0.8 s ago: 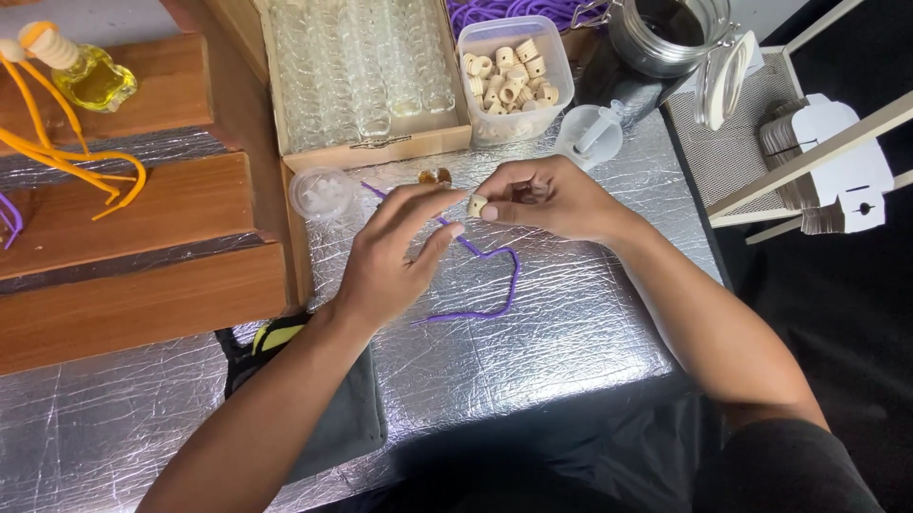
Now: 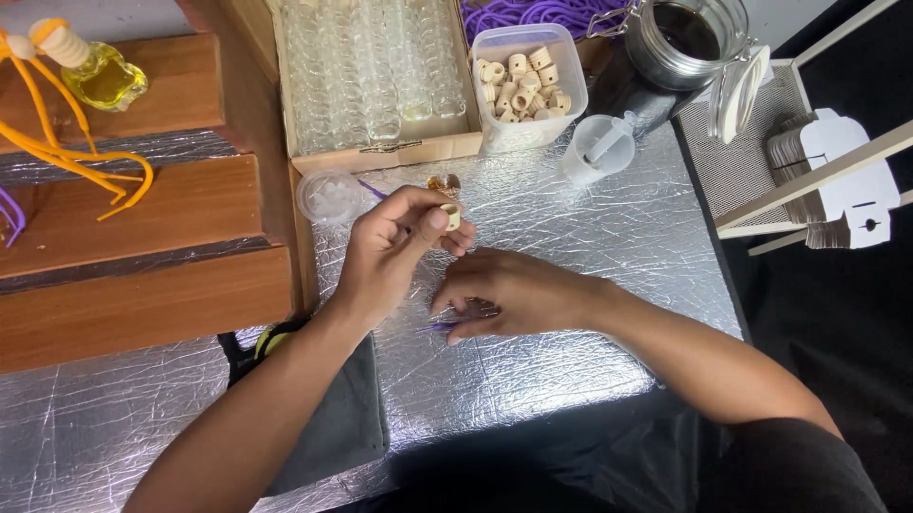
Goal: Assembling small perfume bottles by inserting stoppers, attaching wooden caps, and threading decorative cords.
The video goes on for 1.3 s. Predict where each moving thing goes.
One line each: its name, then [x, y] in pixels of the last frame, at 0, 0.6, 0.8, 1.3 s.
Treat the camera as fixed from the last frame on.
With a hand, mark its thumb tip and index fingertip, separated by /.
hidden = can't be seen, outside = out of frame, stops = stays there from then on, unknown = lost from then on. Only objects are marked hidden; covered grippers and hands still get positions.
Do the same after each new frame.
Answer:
purple cord: [448, 326] [497, 274] [512, 247] [502, 207]
left hand: [446, 215]/[460, 209] [445, 216]/[458, 214] [436, 208]/[461, 192] [428, 208]/[460, 187]
right hand: [446, 346]/[443, 318] [468, 290]/[451, 287] [471, 251]/[457, 242] [485, 213]/[475, 204]

